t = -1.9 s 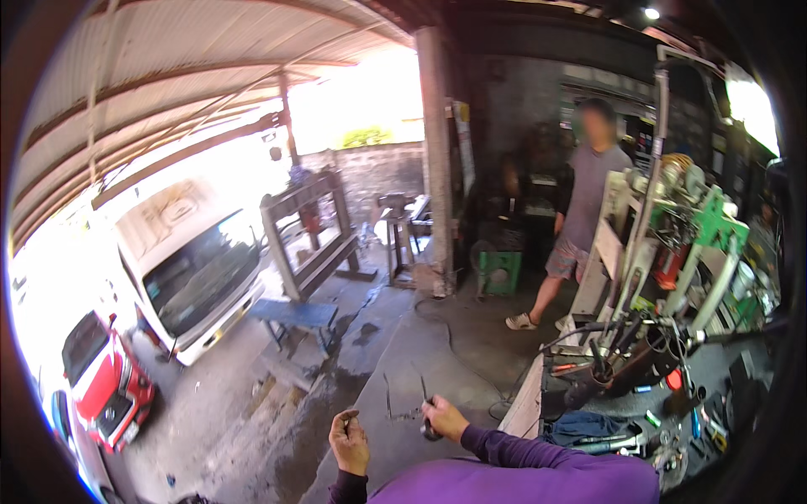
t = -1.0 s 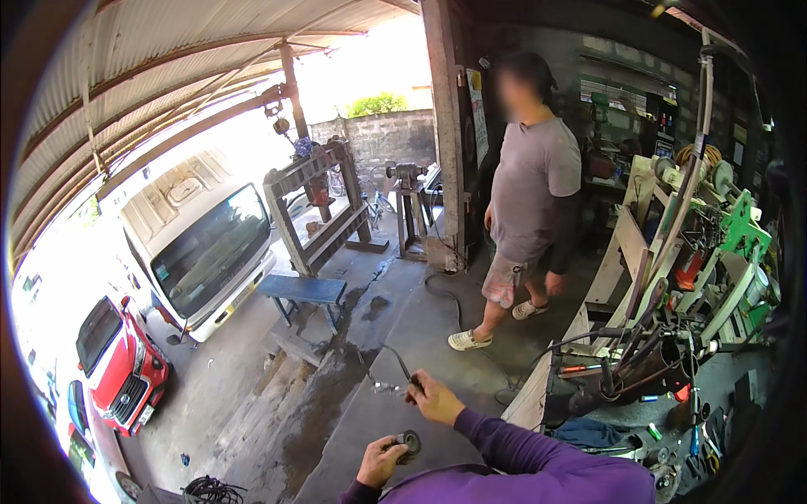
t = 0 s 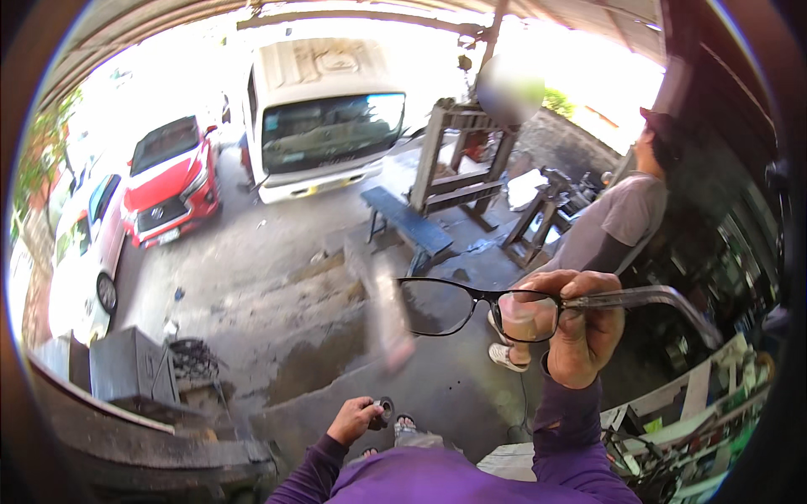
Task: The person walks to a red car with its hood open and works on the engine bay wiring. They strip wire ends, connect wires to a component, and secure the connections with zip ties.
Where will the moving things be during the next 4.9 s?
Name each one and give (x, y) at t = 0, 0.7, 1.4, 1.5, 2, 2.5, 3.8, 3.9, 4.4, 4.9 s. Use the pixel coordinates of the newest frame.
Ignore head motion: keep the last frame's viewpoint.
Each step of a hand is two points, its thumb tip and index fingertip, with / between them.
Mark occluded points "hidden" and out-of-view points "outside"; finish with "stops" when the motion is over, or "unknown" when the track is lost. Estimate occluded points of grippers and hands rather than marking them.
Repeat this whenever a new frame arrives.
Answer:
black electrical tape roll: (381, 409) (367, 382) (375, 354) (358, 340) (317, 297) (333, 290) (271, 249) (273, 245) (276, 235) (282, 231)
black-framed eyeglasses: (484, 302) (448, 252) hidden hidden hidden hidden hidden hidden hidden hidden
left hand: (379, 407)/(379, 414) (362, 385)/(364, 389) (376, 358)/(375, 364) (355, 344)/(357, 346) (326, 312)/(320, 301) (343, 299)/(333, 295) (276, 251)/(274, 242) (278, 246)/(276, 238) (281, 237)/(280, 231) (286, 238)/(283, 230)
right hand: (566, 311)/(569, 290) (511, 229)/(502, 210) (536, 218)/(526, 187) (538, 210)/(530, 181) (486, 198)/(481, 181) (348, 282)/(341, 271) (285, 247)/(285, 252) (286, 241)/(286, 246) (292, 232)/(290, 236) (299, 233)/(295, 227)

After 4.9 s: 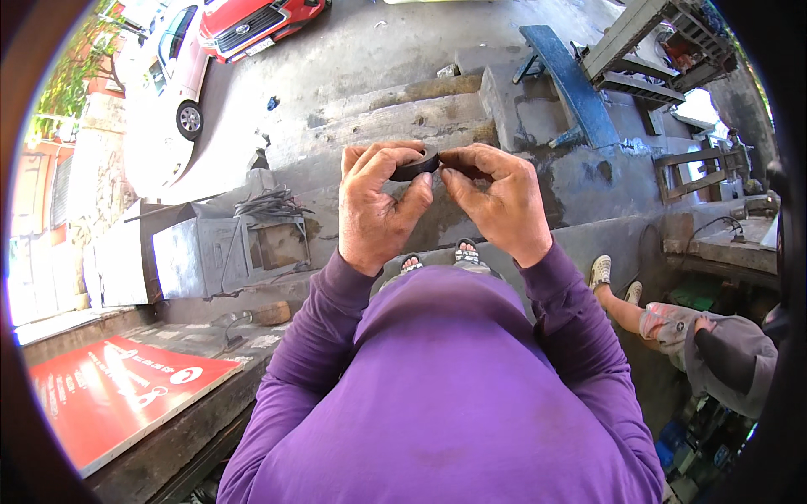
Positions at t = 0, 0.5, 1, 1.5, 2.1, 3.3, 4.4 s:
black electrical tape roll: (415, 166) (426, 187) (424, 190) (442, 174) (558, 224) (429, 76) (376, 52)
left hand: (420, 183)/(418, 164) (430, 207)/(430, 181) (430, 205)/(428, 183) (444, 191)/(444, 179) (337, 244)/(343, 243) (298, 89)/(304, 88) (302, 52)/(300, 54)
right hand: (450, 179)/(444, 160) (458, 190)/(461, 184) (459, 176)/(454, 176) (482, 181)/(466, 182) (547, 227)/(548, 231) (427, 80)/(429, 80) (371, 55)/(376, 56)

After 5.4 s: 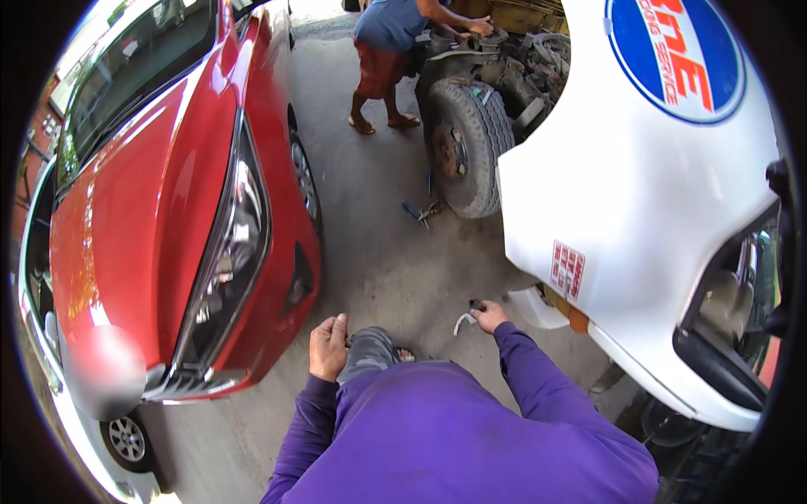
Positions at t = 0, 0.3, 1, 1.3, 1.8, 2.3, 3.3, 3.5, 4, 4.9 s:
black electrical tape roll: (477, 306) (467, 238) (473, 112) (488, 82) (517, 58) (523, 46) (508, 57) (507, 65) (508, 63) (515, 58)
left hand: (347, 316)/(349, 331) (344, 210)/(344, 229) (367, 115)/(362, 127) (381, 85)/(373, 90) (423, 40)/(420, 42) (459, 40)/(459, 42) (491, 52)/(493, 54) (497, 59)/(497, 61) (495, 66)/(498, 70) (490, 49)/(494, 49)
right hand: (472, 312)/(479, 308) (460, 241)/(467, 241) (468, 114)/(470, 116) (482, 83)/(482, 86) (512, 57)/(513, 61) (516, 46)/(520, 51) (506, 57)/(509, 62) (505, 63)/(509, 68) (505, 64)/(509, 64) (511, 57)/(516, 61)

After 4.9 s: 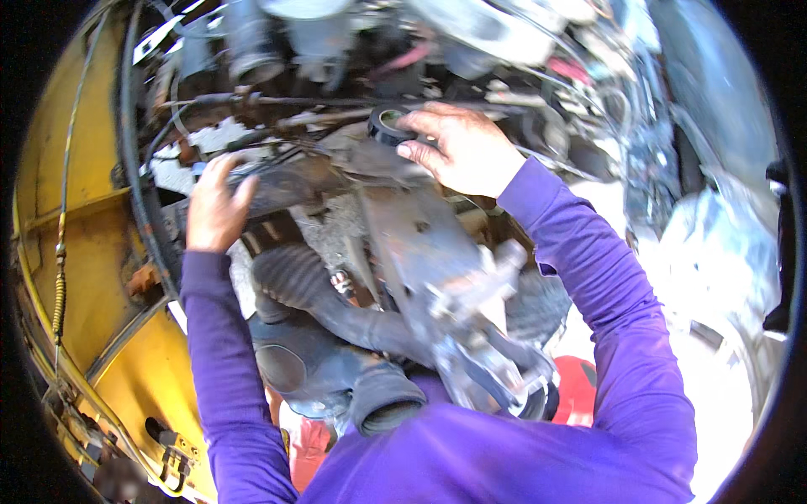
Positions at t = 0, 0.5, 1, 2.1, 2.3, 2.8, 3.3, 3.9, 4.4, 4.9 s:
black electrical tape roll: (391, 125) (610, 316) (602, 287) hidden hidden hidden hidden hidden hidden hidden
cutting pliers with one orange handle: (561, 335) (561, 335) (561, 335) (445, 403) (414, 372) (419, 347) (386, 301) (337, 296) (319, 324) (315, 343)
left hand: (252, 180)/(242, 159) (277, 324)/(265, 306) (333, 386)/(321, 370) (391, 392)/(392, 388) (406, 384)/(408, 380) (417, 367)/(417, 363) (423, 349)/(421, 346) (411, 355)/(409, 351) (400, 364)/(399, 360) (386, 379)/(384, 375)
right hand: (409, 154)/(409, 130) (594, 318)/(603, 309) (593, 282)/(598, 275) (455, 421)/(456, 413) (426, 388)/(427, 377) (425, 359)/(424, 352) (393, 312)/(394, 303) (347, 305)/(345, 293) (329, 330)/(325, 319) (321, 349)/(323, 337)

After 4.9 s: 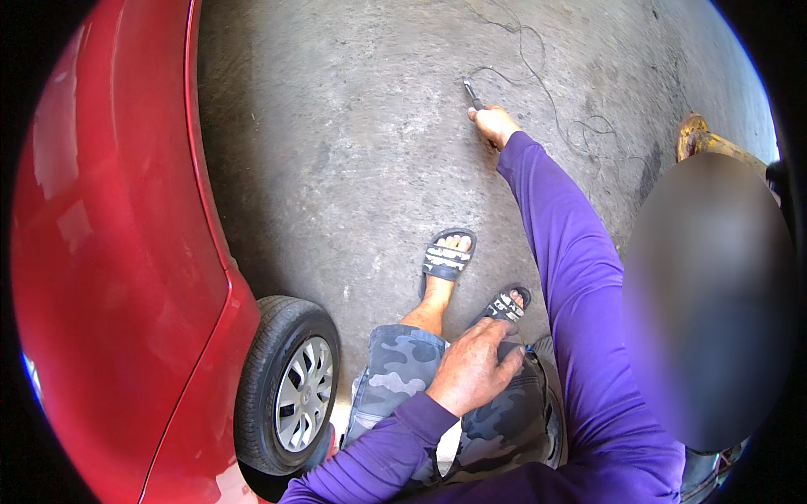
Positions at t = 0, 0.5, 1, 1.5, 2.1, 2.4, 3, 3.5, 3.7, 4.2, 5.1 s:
cutting pliers with one orange handle: (474, 98) (473, 204) (558, 454) outside hidden hidden outside outside stops
left hand: (516, 351)/(508, 330) (468, 305)/(451, 275) (554, 407)/(563, 388) unknown
right hand: (466, 109)/(476, 118) (481, 211)/(472, 223) (550, 472)/(531, 468) outside unknown

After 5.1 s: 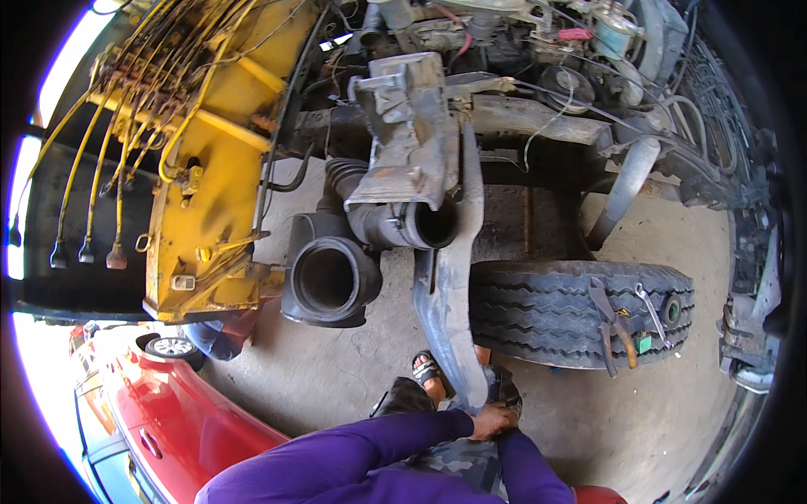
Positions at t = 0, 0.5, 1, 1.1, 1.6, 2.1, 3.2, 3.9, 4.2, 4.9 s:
small dark connector: hidden hidden hidden hidden hidden (294, 467) (300, 453) (363, 427) (462, 429) (543, 449)
black tape roll: hidden hidden hidden hidden hidden hidden hidden (260, 398) (291, 376) (468, 416)
left hand: (494, 435)/(502, 427) (491, 429)/(494, 420) (463, 425)/(477, 405) (445, 426)/(455, 409) (396, 431)/(404, 416) (254, 479)/(256, 453) (296, 454)/(299, 441) (276, 402)/(296, 395) (303, 366)/(295, 370) (471, 386)/(486, 368)
right hand: (498, 407)/(499, 407) (488, 402)/(490, 403) (490, 400)/(492, 400) (489, 404)/(492, 404) (492, 417)/(502, 405) (290, 481)/(300, 461) (288, 474)/(317, 455) (360, 431)/(364, 424) (456, 430)/(464, 423) (531, 454)/(536, 444)

